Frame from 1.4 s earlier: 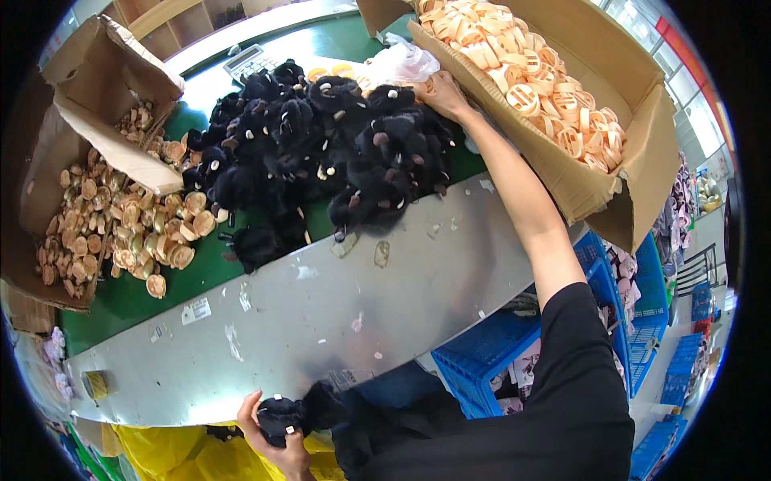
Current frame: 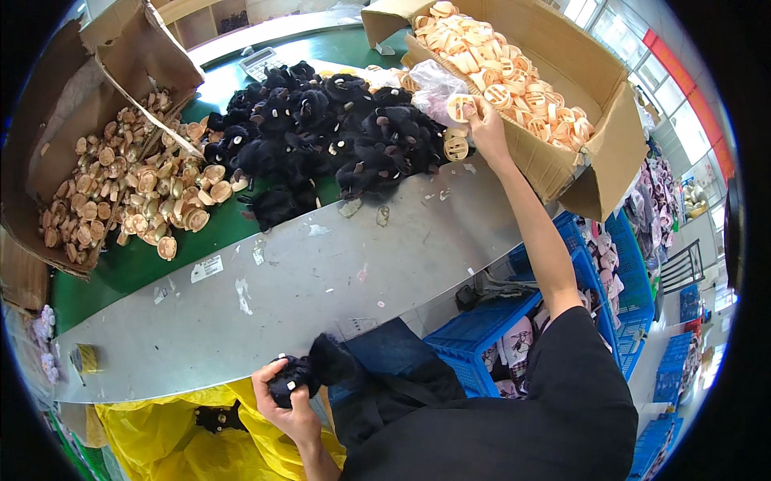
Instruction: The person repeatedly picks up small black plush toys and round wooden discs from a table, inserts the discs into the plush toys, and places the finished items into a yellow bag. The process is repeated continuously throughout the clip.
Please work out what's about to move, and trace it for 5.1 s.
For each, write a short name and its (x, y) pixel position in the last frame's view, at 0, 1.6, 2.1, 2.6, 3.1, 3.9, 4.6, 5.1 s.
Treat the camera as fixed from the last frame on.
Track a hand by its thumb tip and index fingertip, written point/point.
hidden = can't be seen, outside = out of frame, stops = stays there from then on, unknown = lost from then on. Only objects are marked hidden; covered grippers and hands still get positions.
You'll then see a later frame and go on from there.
black plush toy: (307, 373) (289, 344) (285, 390) (299, 408) (286, 403) (271, 377) (277, 367) (258, 373)
crumpled clear plastic bag: (436, 90) (296, 10) hidden hidden hidden hidden hidden hidden
slotted beige disc: hidden hidden (297, 384) (312, 392) (303, 396) (293, 372) hidden hidden
slotted beige disc: (460, 108) (416, 196) stops
left hand: (299, 389)/(284, 367) (285, 360)/(261, 341) (298, 376)/(291, 369) (317, 393)/(305, 385) (287, 384)/(269, 385) (290, 384)/(283, 387) (300, 373)/(292, 383) (258, 387)/(245, 377)
right hand: (464, 103)/(461, 102) (301, 57)/(311, 46) (246, 356)/(260, 356) (248, 380)/(256, 360) (268, 350)/(298, 380) (285, 364)/(299, 359) (271, 329)/(274, 333) (287, 374)/(275, 360)

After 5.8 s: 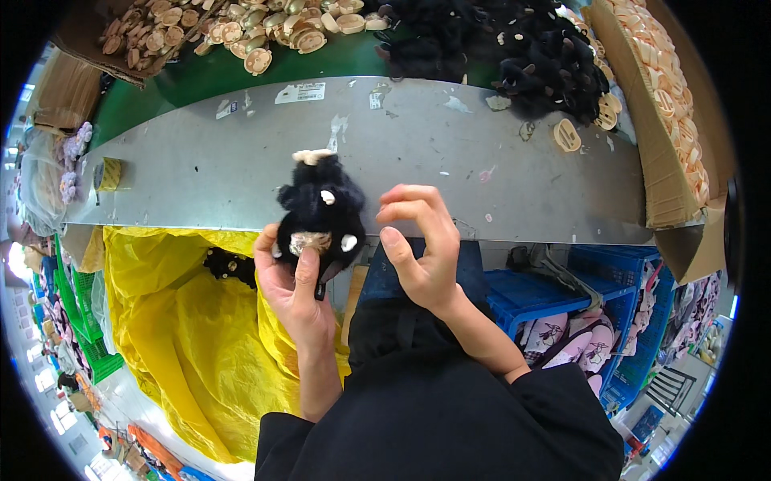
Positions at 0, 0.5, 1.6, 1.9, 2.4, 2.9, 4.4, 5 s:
black plush toy: (319, 216) (336, 219) (141, 333) hidden hidden hidden hidden hidden
black plush toy: (423, 60) (423, 60) (423, 60) (423, 60) (423, 60) (422, 58) (353, 263) (355, 272)
gold domed face piece: (258, 61) (258, 61) (258, 61) (258, 61) (283, 68) hidden (402, 288) (421, 252)
left hand: (308, 250)/(279, 224) (346, 252)/(310, 236) (173, 320)/(164, 307) (250, 287)/(228, 277) (288, 269)/(270, 258) (274, 274)/(271, 276) (274, 235)/(302, 234) (340, 296)/(345, 241)
right hand: (381, 232)/(382, 220) (363, 236)/(368, 215) (420, 188)/(410, 211) (290, 74)/(292, 69) (287, 69)/(286, 61) (441, 65)/(444, 53) (371, 281)/(373, 262) (380, 255)/(389, 248)

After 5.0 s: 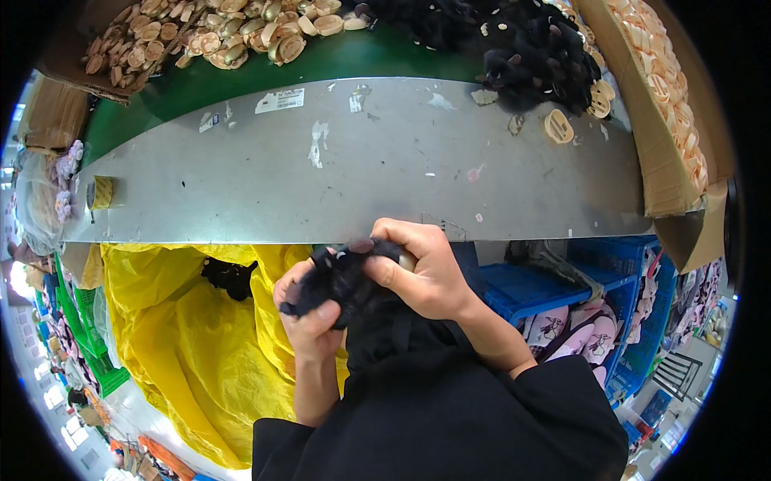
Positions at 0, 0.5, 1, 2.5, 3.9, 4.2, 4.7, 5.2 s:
black plush toy: (341, 283) (346, 276) (354, 284) (333, 273) (349, 271) (353, 260) (360, 268) (377, 270)
gold domed face piece: (406, 260) (402, 253) (413, 264) (427, 261) (397, 258) (387, 245) (388, 248) (396, 225)
left hand: (325, 309)/(329, 253) (306, 276)/(329, 245) (339, 281)/(329, 248) (320, 254)/(315, 223) (369, 271)/(358, 251) (373, 269)/(362, 246) (375, 265)/(379, 253) (377, 273)/(389, 258)
right hand: (364, 265)/(375, 257) (356, 243)/(367, 255) (366, 260)/(380, 264) (395, 256)/(411, 229) (374, 253)/(382, 230) (375, 245)/(379, 212) (363, 263)/(380, 226) (386, 236)/(387, 219)

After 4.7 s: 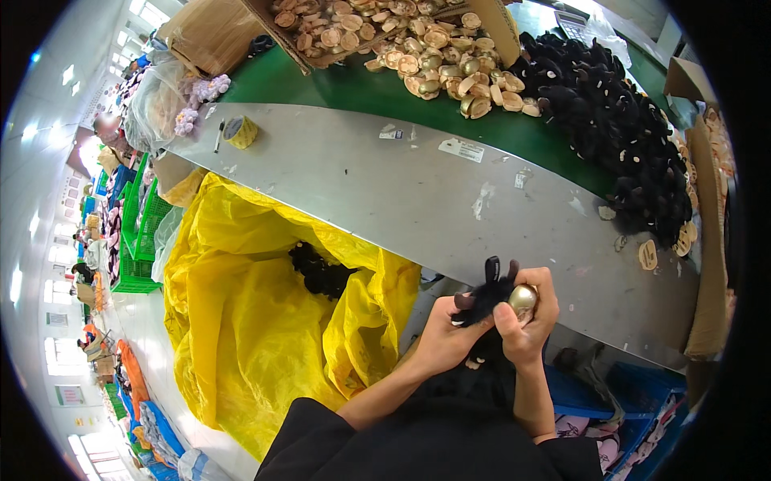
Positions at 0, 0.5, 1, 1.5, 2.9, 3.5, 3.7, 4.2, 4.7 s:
black plush toy: (487, 308) (499, 315) (496, 318) (480, 288) (494, 316) (491, 334) (484, 345) (473, 381) (509, 349)
gold domed face piece: (523, 299) (533, 286) (524, 281) (510, 296) (512, 327) (481, 343) hidden hidden hidden
left hand: (497, 310)/(501, 304) (498, 317)/(507, 310) (507, 335)/(502, 327) (482, 295)/(484, 280) (498, 327)/(486, 308) (484, 337)/(483, 317) (480, 361)/(480, 325) (484, 377)/(464, 362) (500, 356)/(485, 336)
right hand: (496, 305)/(515, 283) (522, 291)/(519, 280) (525, 283)/(514, 276) (497, 300)/(511, 274) (518, 341)/(509, 293) (478, 367)/(495, 335) (480, 367)/(502, 353) (475, 386)/(490, 383) (503, 378)/(525, 349)

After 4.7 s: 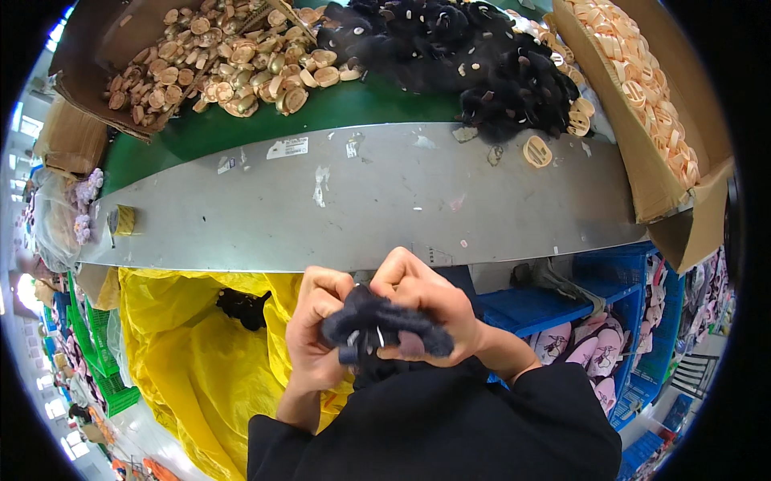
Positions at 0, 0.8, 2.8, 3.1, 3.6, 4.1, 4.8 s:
black plush toy: (377, 326) (335, 325) (364, 285) (369, 290) (366, 308) (359, 288) (355, 299)
slotted beige disc: (537, 152) (537, 152) (537, 152) (537, 152) (537, 152) (538, 152) (381, 295)
left hand: (381, 332)/(352, 321) (351, 327)/(309, 303) (350, 290)/(346, 304) (351, 308)/(339, 277) (364, 312)/(355, 285) (355, 297)/(342, 280) (381, 302)/(366, 287)
right hand: (377, 358)/(385, 322) (334, 353)/(346, 305) (365, 314)/(357, 298) (374, 312)/(358, 309) (381, 295)/(377, 306) (526, 160)/(535, 155) (378, 241)/(379, 261)

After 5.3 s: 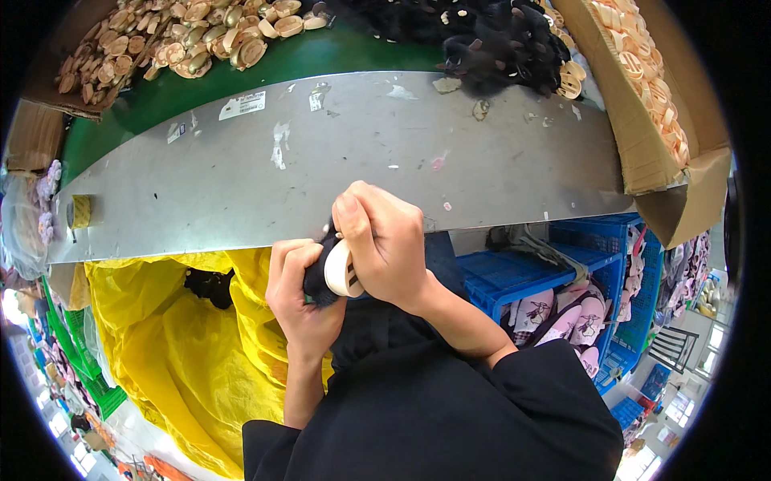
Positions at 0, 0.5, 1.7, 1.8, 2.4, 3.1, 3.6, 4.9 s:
black plush toy: (320, 272) (320, 276) (318, 278) (322, 278) (315, 255) (345, 235) (214, 307) hidden
slotted beige disc: (345, 268) (343, 286) (338, 287) (343, 287) (336, 258) hidden hidden hidden
left hand: (344, 272)/(322, 253) (353, 277)/(311, 250) (314, 270)/(323, 267) (317, 268)/(325, 267) (293, 261)/(303, 250) (362, 256)/(349, 260) (207, 320)/(194, 318) (278, 288)/(277, 280)
right hand: (342, 200)/(351, 226) (336, 235)/(338, 249) (357, 201)/(355, 260) (367, 203)/(353, 254) (323, 269)/(371, 261) (367, 205)/(358, 200) (333, 168)/(332, 143) (370, 46)/(366, 30)

